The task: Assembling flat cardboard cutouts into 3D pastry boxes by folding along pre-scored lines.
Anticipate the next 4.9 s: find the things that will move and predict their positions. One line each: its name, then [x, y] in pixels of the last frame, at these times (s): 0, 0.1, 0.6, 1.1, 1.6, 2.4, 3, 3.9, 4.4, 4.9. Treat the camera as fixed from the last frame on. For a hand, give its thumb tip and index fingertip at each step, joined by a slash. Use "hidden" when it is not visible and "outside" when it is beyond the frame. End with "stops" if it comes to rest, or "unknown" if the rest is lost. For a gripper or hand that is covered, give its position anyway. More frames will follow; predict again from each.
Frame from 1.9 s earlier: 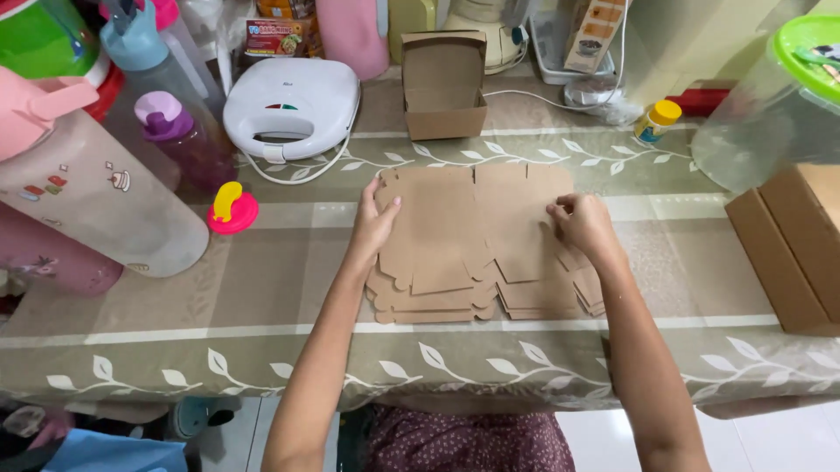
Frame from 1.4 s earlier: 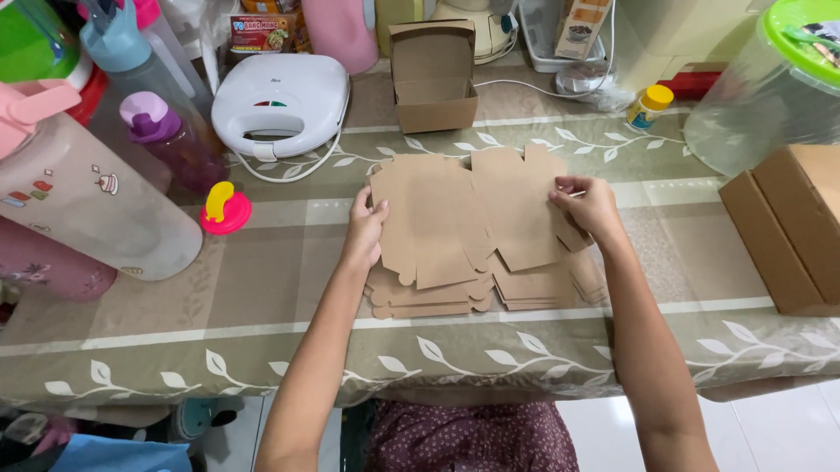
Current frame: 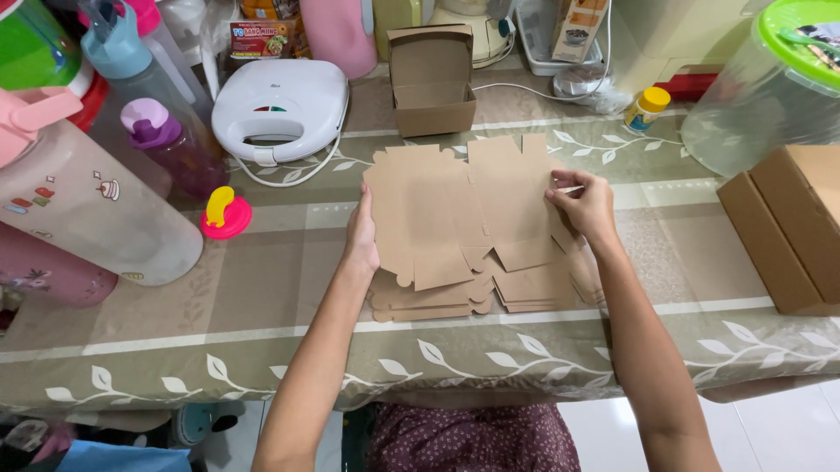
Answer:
brown cardboard pastry box cutout: [469, 210] [469, 211] [472, 208] [471, 207] [496, 113] [476, 201] [475, 207] [492, 194] [483, 201] [477, 196]
left hand: [366, 182]/[383, 183] [364, 184]/[380, 186] [368, 186]/[381, 188] [371, 188]/[379, 188] [338, 179]/[336, 166] [459, 256]/[462, 245] [462, 271]/[456, 276] [451, 233]/[444, 213] [442, 196]/[406, 180] [483, 238]/[483, 237]
right hand: [546, 197]/[555, 174] [546, 197]/[553, 175] [541, 192]/[554, 181] [542, 190]/[550, 180] [580, 152]/[576, 151] [487, 265]/[483, 250] [511, 269]/[516, 228] [580, 189]/[581, 180] [527, 186]/[539, 172] [488, 229]/[515, 163]

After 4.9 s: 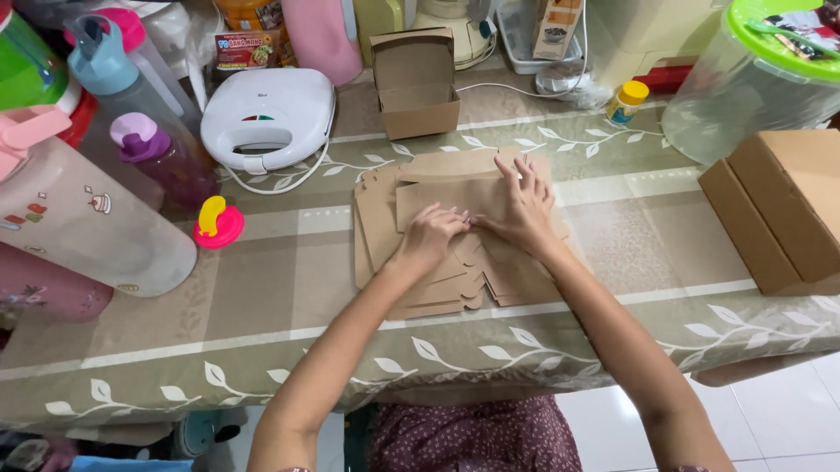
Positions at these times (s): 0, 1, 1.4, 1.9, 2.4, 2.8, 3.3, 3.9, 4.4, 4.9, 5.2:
brown cardboard pastry box cutout: [459, 191] [465, 180] [470, 169] [459, 179] [458, 182] [456, 180] [458, 178] [460, 159] [458, 190] [460, 176] [460, 176]
left hand: [468, 232]/[468, 232] [375, 238]/[383, 184] [416, 202]/[409, 201] [413, 199]/[399, 201] [429, 222]/[445, 206] [420, 222]/[430, 213] [392, 216]/[400, 184] [413, 208]/[398, 215] [421, 207]/[394, 230] [421, 197]/[386, 171] [436, 198]/[389, 170]
right hand: [471, 223]/[494, 157] [530, 185]/[539, 170] [506, 210]/[536, 164] [492, 197]/[552, 132] [485, 201]/[471, 190] [485, 211]/[470, 219] [518, 209]/[511, 195] [521, 197]/[530, 188] [494, 212]/[490, 203] [492, 201]/[525, 175] [500, 190]/[516, 185]

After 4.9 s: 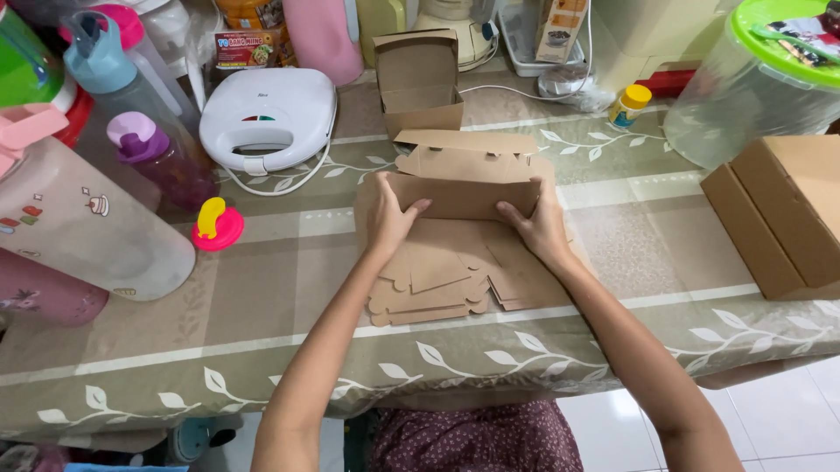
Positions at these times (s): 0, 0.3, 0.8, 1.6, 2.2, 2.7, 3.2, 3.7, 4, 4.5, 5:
brown cardboard pastry box cutout: [465, 180] [465, 180] [467, 190] [460, 194] [463, 192] [462, 155] [466, 162] [465, 163] [465, 165] [473, 172] [481, 156]
left hand: [426, 200]/[390, 173] [441, 201]/[393, 172] [452, 238]/[468, 227] [426, 254]/[439, 246] [417, 245]/[391, 200] [386, 160]/[366, 163] [423, 175]/[416, 170] [432, 190]/[437, 191] [432, 188]/[437, 189] [430, 188]/[437, 189] [397, 166]/[387, 162]
right hand: [497, 205]/[530, 179] [505, 194]/[521, 189] [505, 222]/[518, 181] [524, 242]/[517, 249] [520, 239]/[528, 220] [519, 159]/[519, 163] [527, 173]/[551, 165] [511, 183]/[527, 161] [508, 184]/[513, 172] [522, 191]/[519, 184] [546, 162]/[545, 153]

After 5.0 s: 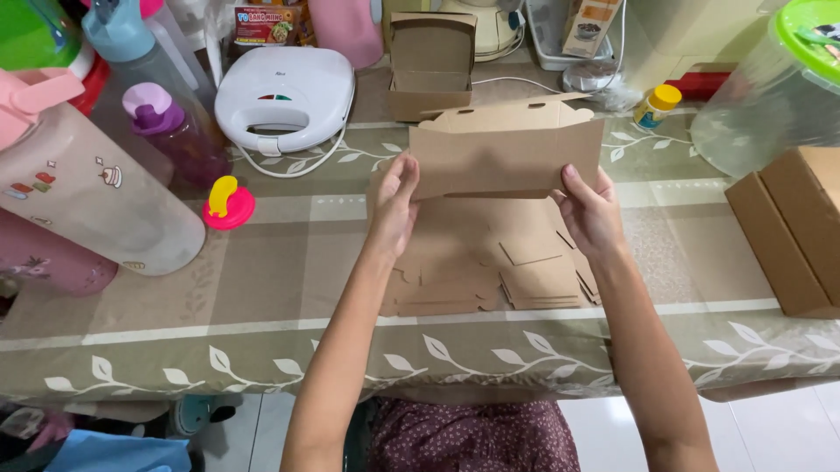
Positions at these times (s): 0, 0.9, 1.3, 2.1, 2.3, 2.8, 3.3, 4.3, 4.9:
brown cardboard pastry box cutout: [501, 152] [495, 167] [485, 165] [494, 144] [491, 161] [495, 153] [501, 141] [499, 130] [507, 137]
left hand: [415, 157]/[403, 153] [446, 185]/[452, 181] [441, 187]/[453, 189] [452, 188]/[454, 187] [458, 188]/[454, 192] [465, 188]/[457, 189] [458, 184]/[420, 156] [471, 192]/[474, 199] [461, 188]/[452, 183]
right hand: [568, 163]/[568, 153] [546, 179]/[545, 169] [568, 172]/[553, 163] [536, 184]/[526, 188] [537, 182]/[534, 183] [531, 186]/[534, 182] [536, 185]/[544, 185] [556, 173]/[548, 172] [558, 176]/[563, 181]

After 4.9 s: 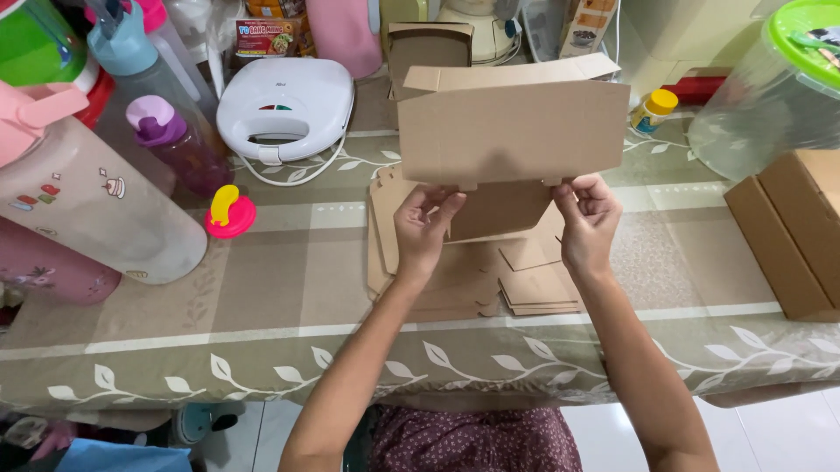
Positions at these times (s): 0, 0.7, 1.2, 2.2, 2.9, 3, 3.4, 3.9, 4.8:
brown cardboard pastry box cutout: [507, 144] [491, 146] [496, 159] [514, 173] [486, 169] [487, 169] [491, 174] [499, 187] [506, 187]
left hand: [461, 195]/[453, 191] [446, 192]/[452, 192] [450, 200]/[454, 209] [466, 196]/[454, 192] [427, 183]/[370, 157] [424, 185]/[384, 155] [432, 180]/[432, 170] [448, 194]/[452, 192] [446, 193]/[459, 156]
right hand: [558, 183]/[563, 187] [537, 187]/[541, 182] [560, 179]/[588, 143] [572, 178]/[576, 181] [534, 192]/[538, 192] [533, 191]/[536, 193] [524, 194]/[531, 193] [569, 183]/[582, 152] [599, 168]/[586, 169]

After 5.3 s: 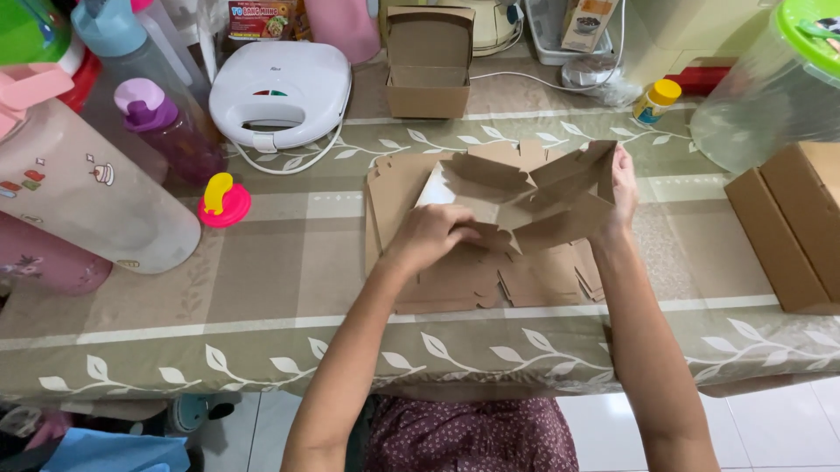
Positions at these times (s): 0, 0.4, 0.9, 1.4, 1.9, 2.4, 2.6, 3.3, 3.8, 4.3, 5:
brown cardboard pastry box cutout: [522, 197] [503, 159] [494, 161] [487, 165] [477, 163] [487, 168] [482, 168] [459, 159] [457, 161] [451, 162] [443, 153]
left hand: [474, 234]/[476, 233] [468, 200]/[469, 193] [461, 195]/[463, 187] [462, 193]/[463, 191] [458, 194]/[463, 194] [456, 188]/[458, 188] [458, 188]/[460, 189] [460, 191]/[463, 191] [465, 195]/[467, 192] [467, 200]/[463, 202] [482, 196]/[465, 188]
right hand: [617, 151]/[605, 147] [525, 188]/[531, 177] [486, 206]/[513, 186] [489, 204]/[500, 180] [486, 213]/[476, 202] [487, 202]/[508, 180] [485, 202]/[509, 178] [488, 214]/[476, 206] [491, 217]/[483, 211] [485, 222]/[478, 219] [495, 196]/[491, 164]

